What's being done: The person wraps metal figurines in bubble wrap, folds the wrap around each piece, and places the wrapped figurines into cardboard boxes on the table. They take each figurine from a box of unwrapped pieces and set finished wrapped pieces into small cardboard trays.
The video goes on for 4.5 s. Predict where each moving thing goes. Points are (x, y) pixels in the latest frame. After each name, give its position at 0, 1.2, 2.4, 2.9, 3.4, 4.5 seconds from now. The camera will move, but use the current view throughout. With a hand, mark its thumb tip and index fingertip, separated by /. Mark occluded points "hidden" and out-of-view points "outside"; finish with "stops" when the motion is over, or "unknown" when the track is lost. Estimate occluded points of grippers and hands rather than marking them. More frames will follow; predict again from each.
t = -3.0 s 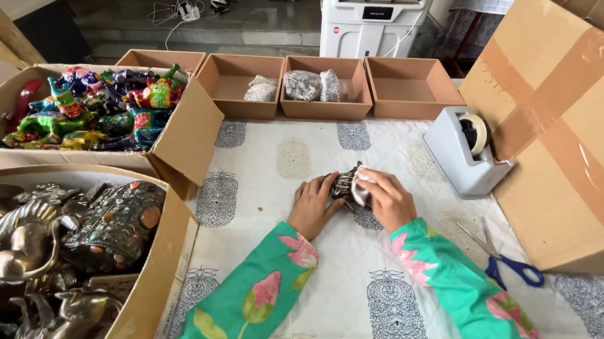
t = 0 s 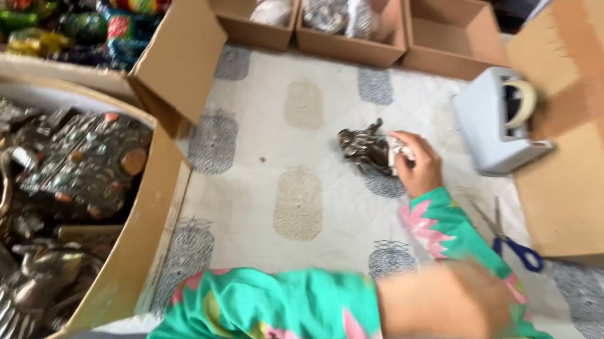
dark metal animal figurine: (366, 149) (367, 145) (363, 138) (375, 145) (378, 144) (365, 147)
small white cloth: (398, 153) (389, 143) (368, 141) (405, 147) (429, 137) (367, 144)
left hand: (477, 324)/(491, 307) (362, 163)/(353, 133) (362, 159)/(353, 127) (362, 151)/(344, 121) (365, 159)/(363, 127) (365, 166)/(359, 130)
right hand: (401, 154)/(394, 134) (399, 151)/(393, 133) (377, 154)/(365, 140) (407, 151)/(403, 139) (421, 145)/(422, 131) (374, 159)/(365, 148)

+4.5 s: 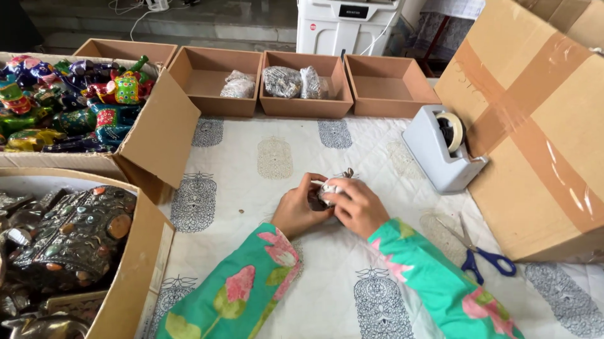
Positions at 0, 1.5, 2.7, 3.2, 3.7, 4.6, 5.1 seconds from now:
dark metal animal figurine: (330, 193) (345, 198) (330, 195) (343, 191) (341, 192) (346, 192) (344, 196)
small white cloth: (330, 190) (358, 177) (342, 184) (369, 178) (360, 174) (382, 172) (374, 172)
right hand: (340, 202)/(329, 194) (369, 187)/(367, 185) (356, 190)/(354, 177) (377, 187)/(369, 178) (372, 187)/(363, 178) (384, 185)/(390, 177) (379, 181)/(378, 160)

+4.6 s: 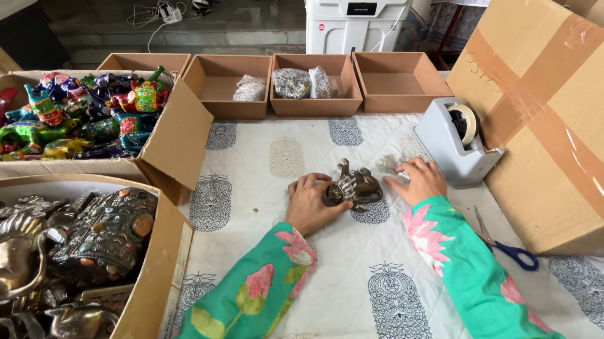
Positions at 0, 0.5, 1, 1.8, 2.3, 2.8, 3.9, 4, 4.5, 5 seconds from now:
small white cloth: (392, 168) (382, 167) (366, 182) (355, 176) (347, 183) (352, 181) (358, 177) (369, 171) (382, 180) (370, 178)
left hand: (349, 207)/(330, 189) (344, 213)/(335, 181) (341, 206)/(334, 186) (338, 193)/(335, 192) (337, 193)/(332, 191) (338, 193)/(333, 191) (342, 201)/(332, 185) (343, 200)/(332, 186) (342, 198)/(330, 192) (352, 211)/(330, 188)
right hand: (394, 180)/(399, 172) (387, 176)/(386, 155) (375, 188)/(367, 181) (366, 189)/(359, 180) (366, 187)/(354, 184) (368, 190)/(355, 185) (370, 185)/(359, 181) (384, 179)/(376, 174) (369, 187)/(370, 172) (361, 194)/(364, 172)

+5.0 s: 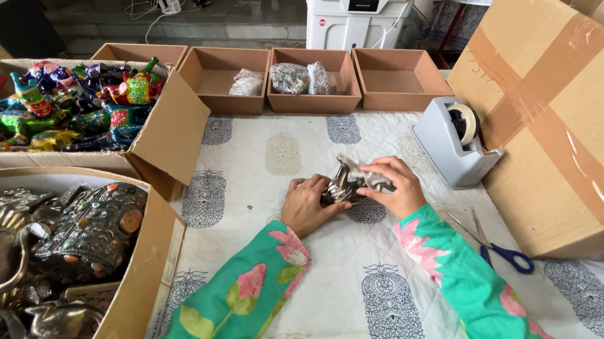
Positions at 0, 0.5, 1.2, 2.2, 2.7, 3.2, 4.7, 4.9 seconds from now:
dark metal animal figurine: (344, 187) (351, 188) (349, 190) (350, 202) (349, 199) (352, 201) (348, 194) (349, 192)
small white cloth: (370, 175) (388, 177) (340, 201) (344, 188) (354, 182) (356, 186) (369, 208) (374, 208)
left hand: (351, 209)/(329, 185) (344, 207)/(342, 176) (347, 216)/(339, 178) (350, 224)/(339, 187) (351, 217)/(335, 178) stops
right hand: (361, 191)/(364, 169) (405, 176)/(396, 173) (355, 197)/(347, 183) (362, 193)/(356, 187) (366, 189)/(360, 172) (370, 197)/(358, 186) (374, 207)/(363, 197) (380, 203)/(371, 197)

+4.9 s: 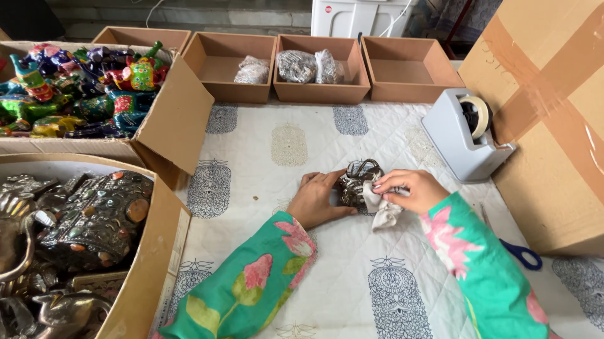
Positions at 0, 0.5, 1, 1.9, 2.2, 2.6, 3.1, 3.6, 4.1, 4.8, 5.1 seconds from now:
small white cloth: (380, 202) (376, 201) (363, 200) (391, 177) (383, 175) (362, 187) (370, 196) (365, 194) (357, 196) (377, 174) (401, 169)
right hand: (386, 197)/(378, 192) (380, 199)/(373, 188) (366, 202)/(357, 190) (390, 168)/(389, 160) (376, 181)/(373, 163) (367, 188)/(360, 177) (383, 195)/(367, 191) (377, 197)/(363, 188) (368, 201)/(355, 195) (384, 178)/(376, 168) (396, 165)/(394, 155)

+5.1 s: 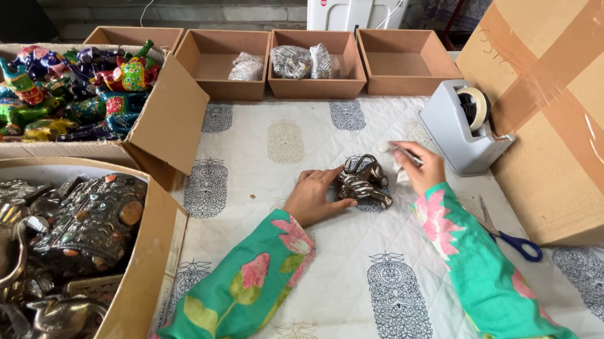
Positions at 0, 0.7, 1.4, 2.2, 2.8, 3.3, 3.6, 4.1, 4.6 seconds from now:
small white cloth: (399, 162) (378, 173) (385, 162) (395, 178) (381, 171) (371, 178) (350, 180) (374, 171) (377, 160)
right hand: (394, 158)/(392, 148) (377, 185)/(370, 167) (394, 161)/(385, 147) (396, 183)/(396, 172) (391, 180)/(382, 172) (380, 182)/(374, 181) (367, 184)/(355, 178) (384, 174)/(376, 169) (388, 171)/(376, 165)

